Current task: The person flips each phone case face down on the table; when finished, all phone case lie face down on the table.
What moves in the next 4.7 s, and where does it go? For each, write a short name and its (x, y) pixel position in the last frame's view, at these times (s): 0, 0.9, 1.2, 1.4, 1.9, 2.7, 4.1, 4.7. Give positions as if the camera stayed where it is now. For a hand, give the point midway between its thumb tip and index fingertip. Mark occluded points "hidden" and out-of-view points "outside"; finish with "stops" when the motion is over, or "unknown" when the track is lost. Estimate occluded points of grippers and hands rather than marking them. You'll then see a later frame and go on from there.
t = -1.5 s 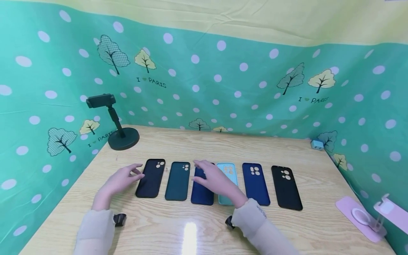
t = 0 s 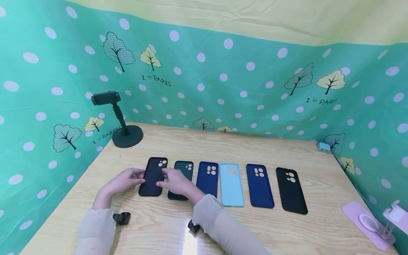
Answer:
left hand: (141, 178) (139, 173) (138, 171) (139, 169) (139, 166) (144, 168) (144, 173) (143, 172)
right hand: (155, 177) (153, 177) (152, 177) (152, 176) (149, 175) (147, 171) (156, 175) (153, 178)

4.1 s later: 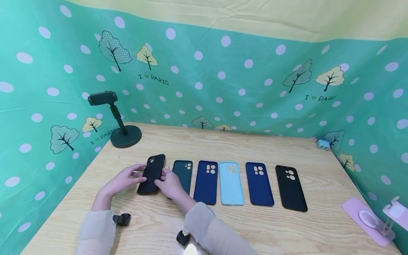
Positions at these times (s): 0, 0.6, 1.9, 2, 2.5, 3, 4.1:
left hand: (143, 173) (141, 173) (158, 168) (162, 168) (170, 172) stops
right hand: (154, 175) (151, 178) (184, 168) (185, 169) (185, 172) (185, 173) (182, 174)

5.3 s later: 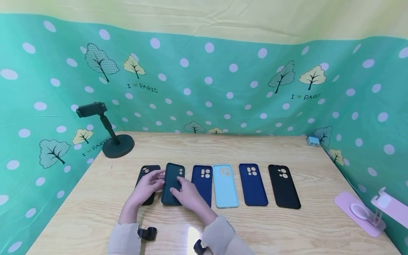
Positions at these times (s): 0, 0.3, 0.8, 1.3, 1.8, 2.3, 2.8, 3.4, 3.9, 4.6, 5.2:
left hand: (160, 176) (159, 175) (162, 174) (167, 177) (166, 180) (165, 181) (162, 180) (161, 181) (162, 182) (163, 178) (183, 177)
right hand: (171, 183) (169, 183) (168, 181) (167, 181) (168, 180) (173, 178) (177, 180) (175, 184) (174, 185) (183, 176) (203, 174)

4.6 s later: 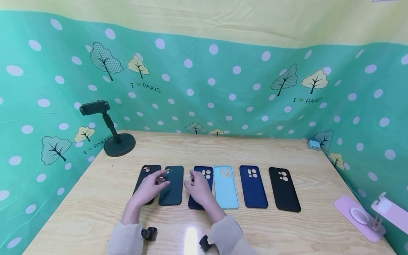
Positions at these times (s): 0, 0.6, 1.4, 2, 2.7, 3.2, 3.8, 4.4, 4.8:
left hand: (164, 177) (184, 177) (191, 181) (186, 179) (185, 179) (186, 177) (188, 175) (190, 176) (192, 176)
right hand: (184, 176) (204, 175) (204, 178) (202, 178) (200, 179) (198, 180) (197, 179) (195, 178) (194, 178)

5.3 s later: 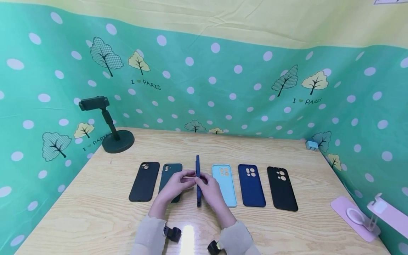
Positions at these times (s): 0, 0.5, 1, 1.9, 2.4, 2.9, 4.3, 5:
left hand: (193, 177) (191, 178) (189, 178) (189, 177) (188, 177) (188, 176) (210, 174) (214, 176)
right hand: (193, 176) (197, 174) (201, 174) (201, 179) (200, 180) (200, 179) (227, 171) (227, 173)

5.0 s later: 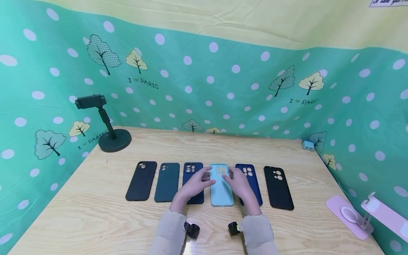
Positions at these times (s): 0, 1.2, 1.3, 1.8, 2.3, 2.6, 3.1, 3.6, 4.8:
light blue phone case: (222, 185) (220, 182) (219, 182) (219, 182) (219, 180) (218, 179) (219, 178) (219, 177) (223, 178)
right hand: (224, 172) (224, 171) (224, 171) (220, 172) (219, 171) (217, 170) (214, 170) (215, 170) (227, 171)

